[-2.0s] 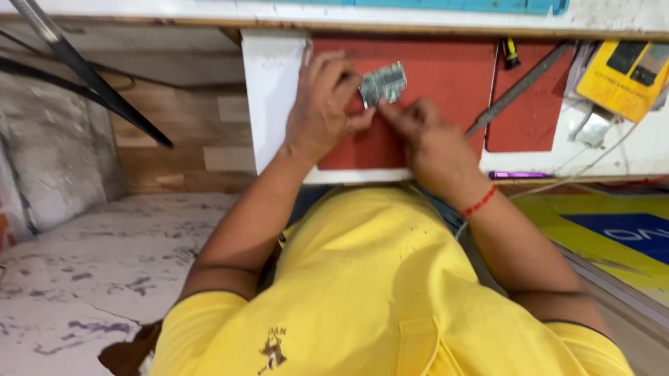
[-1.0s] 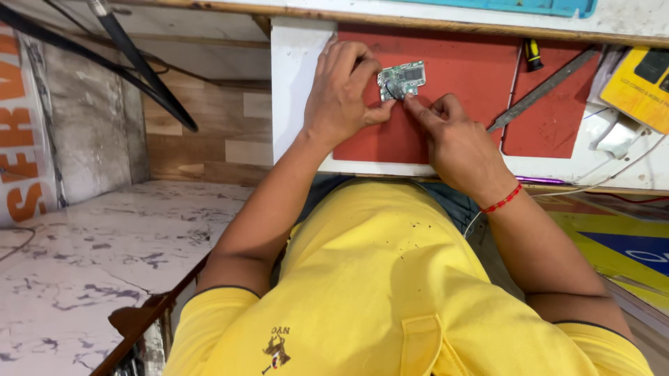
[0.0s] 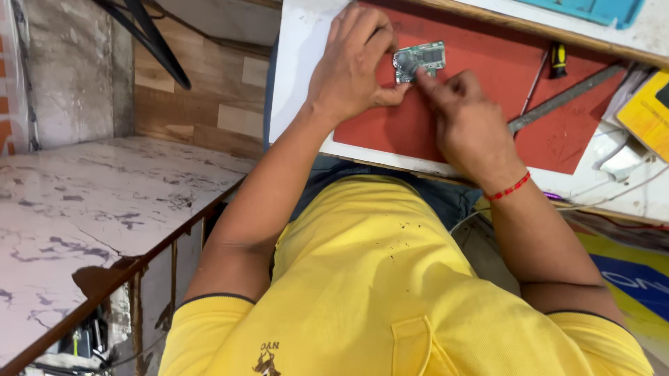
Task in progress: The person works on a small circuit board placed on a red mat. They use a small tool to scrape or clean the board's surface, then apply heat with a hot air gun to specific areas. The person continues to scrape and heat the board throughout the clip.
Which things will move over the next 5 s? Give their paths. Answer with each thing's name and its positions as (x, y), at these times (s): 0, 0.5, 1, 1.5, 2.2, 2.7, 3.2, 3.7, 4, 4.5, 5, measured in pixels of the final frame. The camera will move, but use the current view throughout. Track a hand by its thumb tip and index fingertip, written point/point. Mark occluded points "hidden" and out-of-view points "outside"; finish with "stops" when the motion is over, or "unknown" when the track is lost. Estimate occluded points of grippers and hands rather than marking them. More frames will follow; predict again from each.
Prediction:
small green circuit board: (419, 62) (415, 61) (418, 73) (420, 73) (416, 75) (414, 75) (417, 76) (419, 74) (420, 74) (419, 73) (420, 67)
small gray cleaning brush: (412, 67) (410, 72) (413, 81) (421, 82) (408, 89) (412, 87) (413, 83) (413, 85) (430, 68) (421, 74) (415, 73)
left hand: (402, 88)/(389, 53) (397, 88)/(387, 53) (399, 99)/(389, 64) (405, 102)/(391, 65) (400, 99)/(388, 65) (398, 99)/(386, 64) (398, 100)/(385, 70) (401, 99)/(388, 65) (403, 100)/(389, 64) (403, 99)/(390, 66) (405, 95)/(393, 58)
right hand: (443, 101)/(424, 68) (442, 113)/(425, 73) (442, 124)/(428, 83) (445, 120)/(435, 78) (449, 125)/(426, 90) (448, 125)/(430, 88) (440, 116)/(426, 83) (445, 123)/(427, 86) (450, 112)/(438, 77) (444, 114)/(433, 79) (447, 111)/(433, 74)

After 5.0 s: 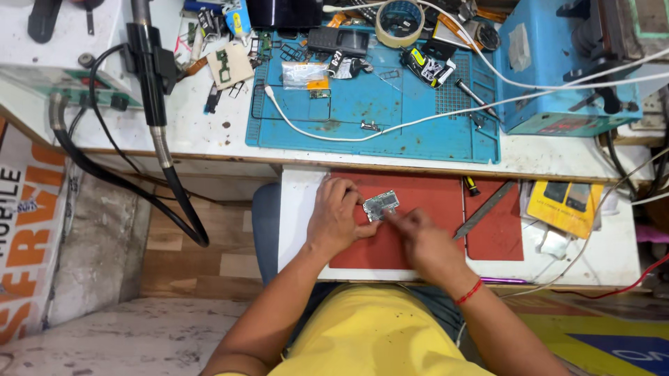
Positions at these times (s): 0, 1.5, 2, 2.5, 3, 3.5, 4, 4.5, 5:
small gray cleaning brush: (378, 209) (380, 215) (377, 216) (381, 218) (387, 212) (394, 204) (395, 206) (383, 216) (381, 217)
right hand: (410, 231)/(391, 208) (410, 236)/(392, 212) (412, 240)/(391, 216) (413, 236)/(392, 214) (413, 237)/(394, 215) (416, 234)/(398, 214) (421, 240)/(398, 217) (412, 241)/(391, 218) (413, 238)/(392, 217)

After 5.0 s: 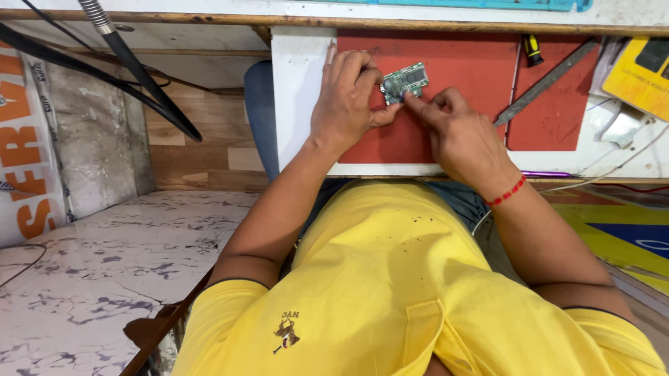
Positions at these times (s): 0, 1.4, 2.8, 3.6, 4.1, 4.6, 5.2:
small gray cleaning brush: (399, 91) (414, 84) (416, 65) (391, 83) (394, 92) (400, 91) (408, 103)
right hand: (438, 118)/(413, 91) (443, 124)/(422, 90) (441, 118)/(416, 84) (428, 112)/(402, 82) (434, 120)/(409, 93) (439, 120)/(416, 94) (443, 134)/(415, 106)

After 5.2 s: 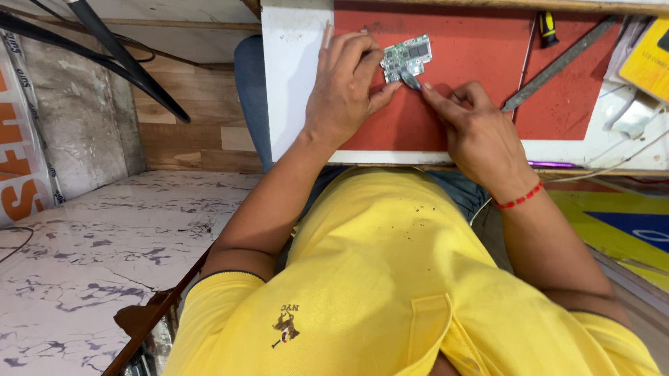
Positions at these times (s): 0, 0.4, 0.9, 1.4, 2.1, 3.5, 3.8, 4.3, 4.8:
small gray cleaning brush: (413, 82) (410, 79) (404, 63) (401, 68) (389, 60) (405, 52) (396, 38) (431, 34) (419, 49)
left hand: (394, 88)/(381, 53) (390, 85)/(379, 52) (392, 84)/(377, 44) (391, 83)/(376, 47) (391, 80)/(373, 38) (390, 77)/(374, 32) (393, 83)/(378, 32) (395, 81)/(383, 45) (395, 85)/(383, 48)
right hand: (449, 117)/(421, 85) (448, 116)/(417, 86) (441, 100)/(414, 70) (446, 95)/(416, 64) (430, 93)/(402, 63) (429, 89)/(406, 54) (430, 90)/(406, 54) (456, 93)/(429, 58) (452, 94)/(423, 67)

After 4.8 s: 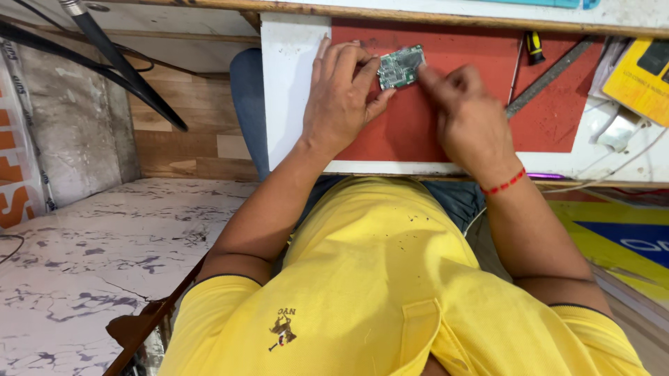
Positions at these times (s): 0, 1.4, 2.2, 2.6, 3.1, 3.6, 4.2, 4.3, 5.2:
small gray cleaning brush: (411, 64) (403, 71) (408, 62) (395, 70) (388, 72) (391, 79) (398, 70) (404, 61) (409, 56)
left hand: (388, 97)/(377, 62) (390, 95)/(377, 60) (390, 94)/(373, 65) (385, 91)/(368, 54) (384, 90)/(367, 50) (385, 93)/(366, 48) (384, 99)/(371, 61) stops
right hand: (443, 107)/(415, 81) (436, 105)/(417, 75) (432, 96)/(418, 67) (424, 102)/(405, 72) (422, 102)/(400, 75) (422, 114)/(397, 79) (429, 103)/(409, 74) (429, 106)/(405, 80) (437, 106)/(416, 74)

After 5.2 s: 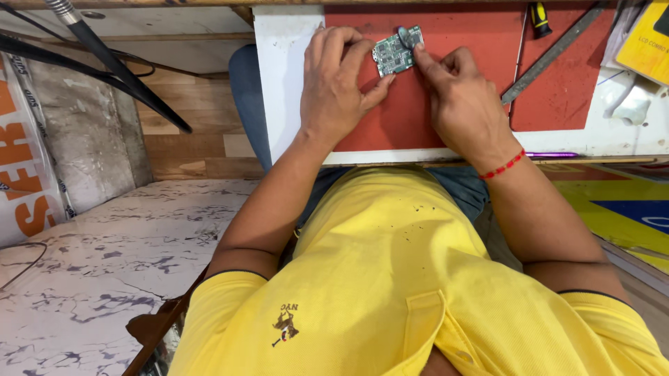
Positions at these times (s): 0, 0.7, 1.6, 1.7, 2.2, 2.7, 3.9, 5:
small gray cleaning brush: (408, 40) (417, 38) (391, 56) (409, 36) (410, 31) (416, 29) (393, 52) (407, 39)
right hand: (440, 90)/(416, 58) (435, 81)/(416, 53) (431, 85)/(405, 55) (433, 77)/(414, 47) (435, 81)/(409, 51) (439, 76)/(418, 45) (434, 81)/(409, 49) (439, 79)/(409, 49)

